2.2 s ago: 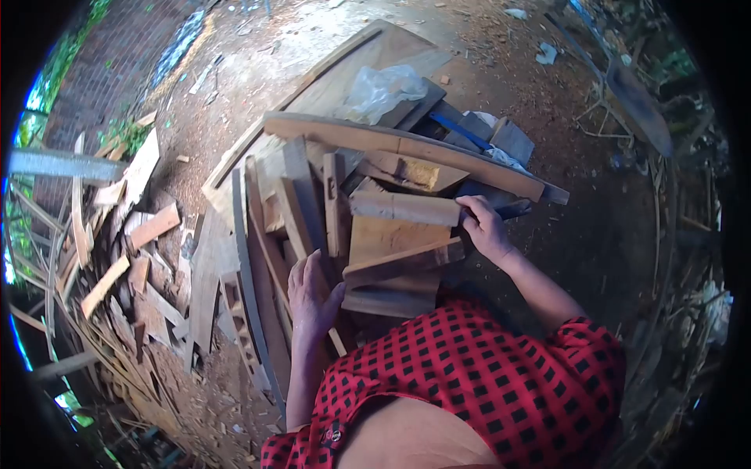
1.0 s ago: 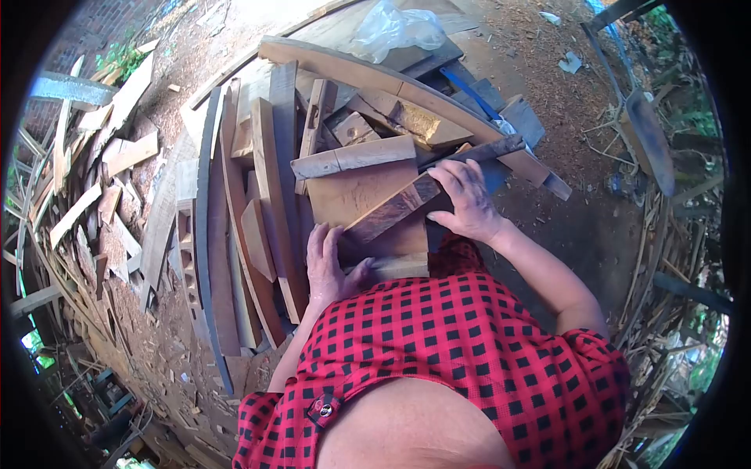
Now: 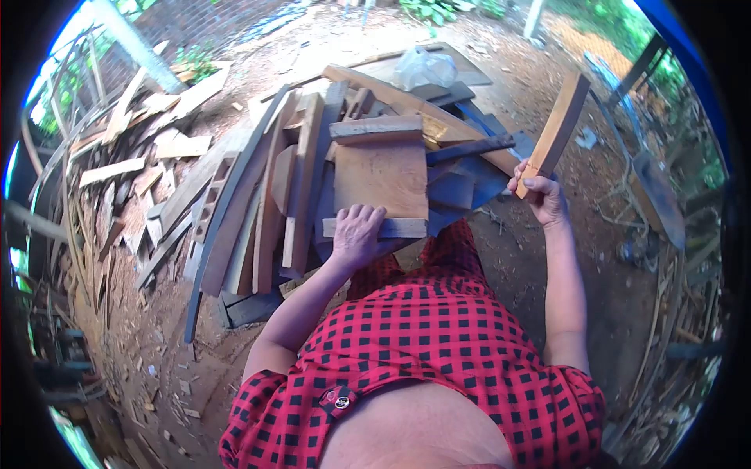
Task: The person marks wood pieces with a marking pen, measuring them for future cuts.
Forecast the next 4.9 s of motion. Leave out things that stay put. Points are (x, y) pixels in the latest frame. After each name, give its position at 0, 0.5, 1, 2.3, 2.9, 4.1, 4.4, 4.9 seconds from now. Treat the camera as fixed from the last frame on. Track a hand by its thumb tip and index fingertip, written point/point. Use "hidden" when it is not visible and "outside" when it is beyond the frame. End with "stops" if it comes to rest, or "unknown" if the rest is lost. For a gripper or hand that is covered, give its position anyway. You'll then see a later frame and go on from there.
small wooden stool: (379, 178) (374, 181) (280, 121) (220, 206) stops
reddish-brown wood block: (553, 132) (440, 112) (439, 122) (371, 212) (263, 239) (299, 240) (323, 239) (361, 233)
dark grey wood stick: (467, 150) (467, 150) (467, 150) (467, 150) (448, 164) (338, 176) stops
thin reddish wood slat: hidden hidden (413, 187) (405, 183) (410, 183) (320, 148) stops
left hand: (397, 242)/(383, 213) (393, 241)/(374, 220) (257, 166)/(229, 143) (349, 240)/(343, 203) (276, 275)/(264, 259) (311, 274)/(305, 263) (333, 273)/(323, 257) (365, 266)/(353, 250)
right hand: (527, 181)/(522, 165) (465, 150)/(469, 135) (464, 158)/(467, 137) (412, 179)/(399, 181) (440, 181)/(431, 163) (495, 160)/(500, 130) (501, 173)/(505, 146) (487, 181)/(495, 165)

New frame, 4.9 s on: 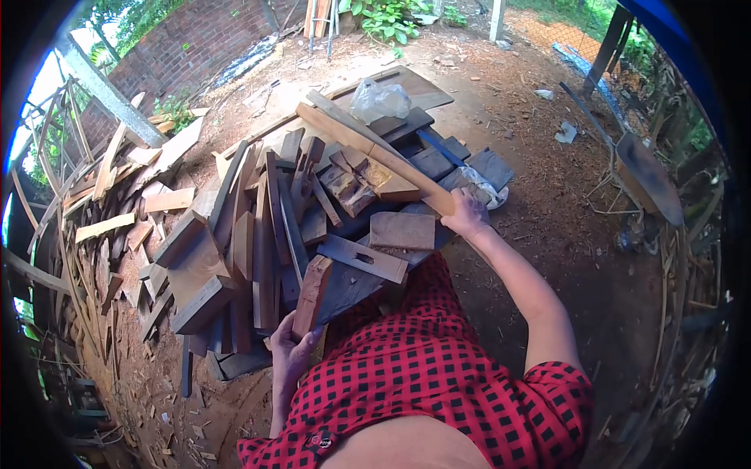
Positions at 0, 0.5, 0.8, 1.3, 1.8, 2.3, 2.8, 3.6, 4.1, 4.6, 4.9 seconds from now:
reddish-brown wood block: (311, 298) (327, 297) (319, 303) (331, 305) (332, 302) (317, 310) (304, 304) (396, 253) (390, 227) (389, 228) (406, 223)
long orange-brown plank: (381, 156) (381, 101) (433, 103) (417, 147) (416, 136) stops
saw blade with cloth-wrapped handle: (458, 164) (458, 164) (458, 164) (458, 164) (461, 164) (476, 184) (461, 200) (489, 186) (471, 185) (470, 183) (467, 228)
long grey wood strip: (381, 141) (408, 168) (408, 168) (408, 168) (408, 168) (408, 168) (408, 168) (416, 157) (427, 162) stops
left hand: (318, 329)/(308, 313) (330, 330)/(319, 313) (327, 337)/(315, 321) (338, 337)/(327, 320) (337, 334)/(327, 315) (314, 343)/(315, 322) (301, 336)/(306, 317) (389, 273)/(373, 257) (396, 240)/(386, 218) (397, 239)/(387, 217) (414, 234)/(405, 210)
right hand: (447, 215)/(455, 196) (448, 182)/(460, 165) (460, 168)/(474, 157) (441, 172)/(452, 171) (474, 178)/(477, 173) (478, 203)/(486, 198) (473, 223)/(479, 210) (492, 195)/(486, 172) (458, 192)/(461, 175) (474, 208)/(467, 193) (474, 247)/(468, 250)

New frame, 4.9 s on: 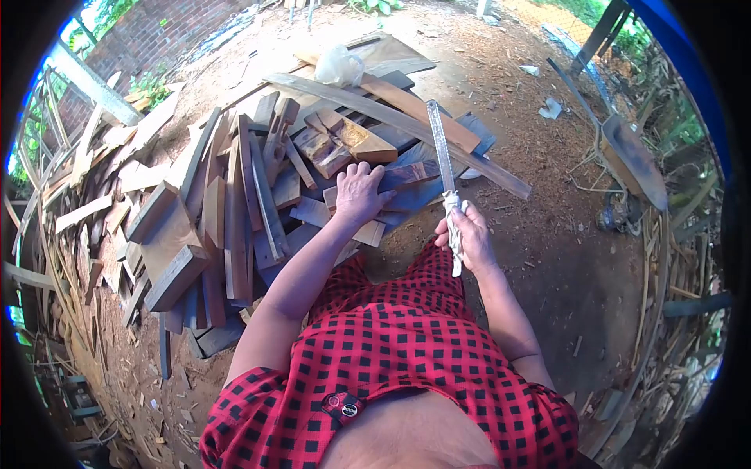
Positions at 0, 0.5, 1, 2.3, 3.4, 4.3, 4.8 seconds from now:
saw blade with cloth-wrapped handle: (448, 185) (449, 195) (432, 200) (427, 204) (427, 208) (421, 192) (422, 190)
left hand: (391, 195)/(382, 170) (405, 191)/(392, 170) stops
right hand: (456, 208)/(449, 211) (453, 215)/(446, 214) (434, 213)/(440, 214) (430, 228)/(436, 225) (431, 229)/(435, 226) (424, 209)/(429, 207) (424, 208)/(429, 207)

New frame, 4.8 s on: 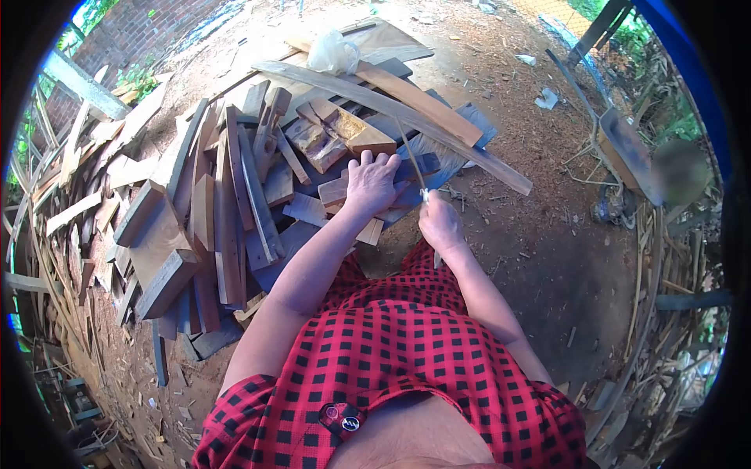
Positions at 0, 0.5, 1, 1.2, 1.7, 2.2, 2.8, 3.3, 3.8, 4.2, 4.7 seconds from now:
saw blade with cloth-wrapped handle: (422, 186) (421, 183) (421, 182) (436, 216) (429, 196) (426, 195) (424, 190) (429, 200) (432, 216) stops
right hand: (425, 205)/(430, 203) (424, 202)/(429, 200) (423, 201)/(429, 198) (437, 235)/(442, 232) (427, 211)/(434, 212) (428, 215)/(434, 214) (425, 208)/(431, 207) (428, 214)/(436, 215) (431, 230)/(438, 231) stops

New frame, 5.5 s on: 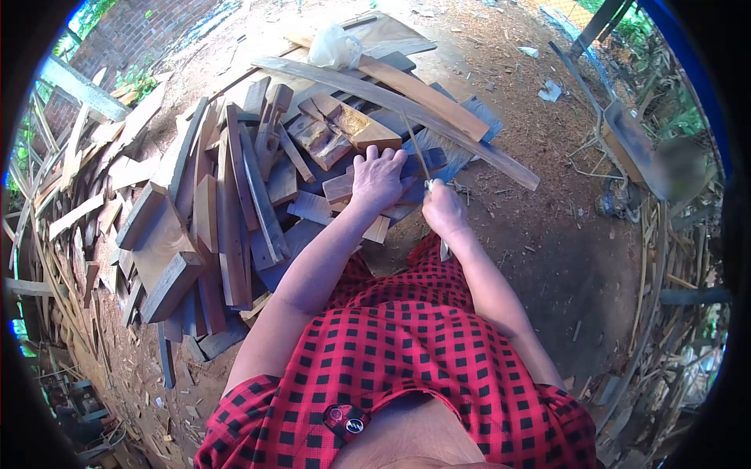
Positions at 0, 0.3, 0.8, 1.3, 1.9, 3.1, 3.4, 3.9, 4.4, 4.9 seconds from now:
saw blade with cloth-wrapped handle: (426, 178) (440, 209) (440, 210) (439, 210) (431, 187) (437, 210) (441, 212) (426, 173) stops
right hand: (427, 194)/(433, 194) (439, 227)/(444, 226) (439, 226)/(444, 225) (438, 226)/(444, 225) (433, 204)/(437, 203) (433, 225)/(441, 226) (440, 229)/(450, 229) (429, 191)/(435, 191) stops

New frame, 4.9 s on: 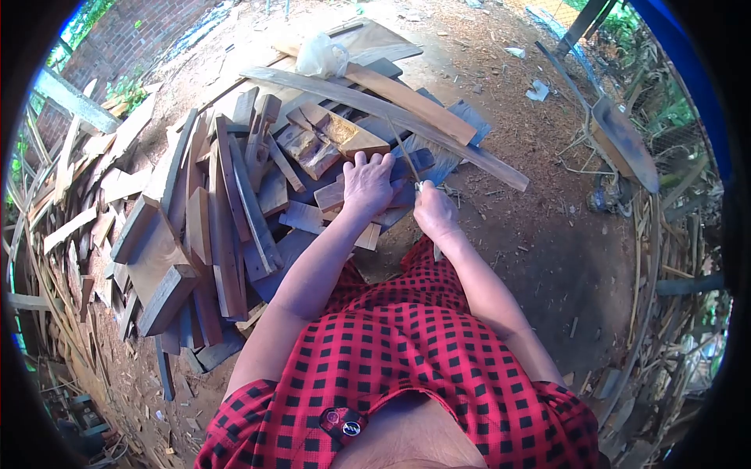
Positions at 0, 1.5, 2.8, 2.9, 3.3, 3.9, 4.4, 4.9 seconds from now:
saw blade with cloth-wrapped handle: (417, 179) (414, 174) (456, 226) (474, 224) (453, 201) (425, 190) stops
right hand: (420, 197)/(425, 197) (421, 191)/(424, 190) (454, 243)/(457, 245) (467, 239)/(471, 244) (454, 214)/(459, 212) (427, 203)/(434, 202) stops

